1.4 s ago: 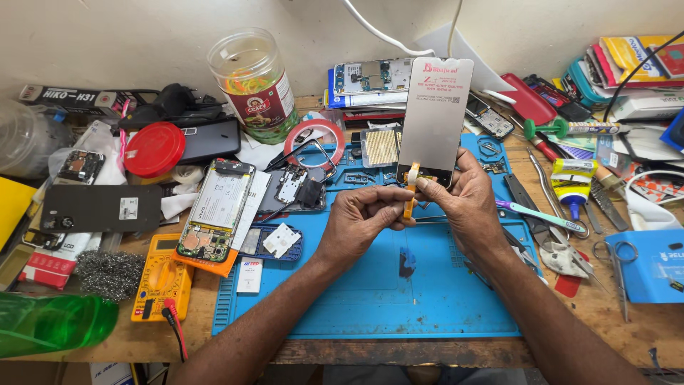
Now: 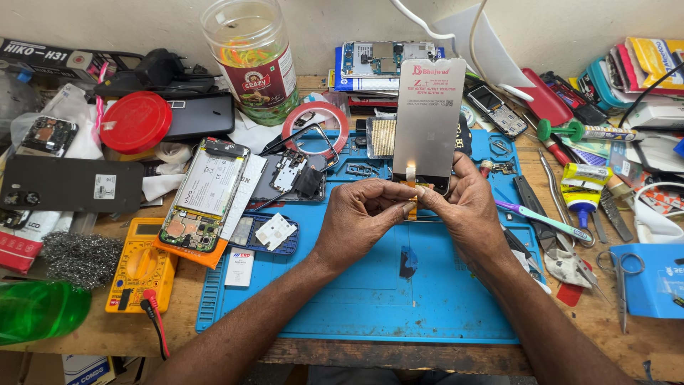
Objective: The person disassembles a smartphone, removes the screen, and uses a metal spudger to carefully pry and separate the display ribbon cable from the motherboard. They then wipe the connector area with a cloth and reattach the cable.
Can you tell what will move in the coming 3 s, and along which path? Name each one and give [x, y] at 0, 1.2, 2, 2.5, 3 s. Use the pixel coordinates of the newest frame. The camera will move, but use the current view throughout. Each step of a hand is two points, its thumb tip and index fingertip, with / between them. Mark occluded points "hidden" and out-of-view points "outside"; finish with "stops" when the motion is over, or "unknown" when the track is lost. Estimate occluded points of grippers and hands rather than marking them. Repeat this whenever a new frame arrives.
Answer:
phone screen with orange ribbon cable: [429, 125] [397, 141] [384, 164] [380, 171] [404, 145]
left hand: [412, 207]/[416, 192] [387, 177]/[387, 148] [367, 147]/[338, 113] [345, 123]/[346, 135] [350, 111]/[359, 114]
right hand: [418, 189]/[426, 162] [400, 203]/[402, 173] [390, 211]/[390, 175] [394, 213]/[388, 186] [425, 177]/[424, 156]

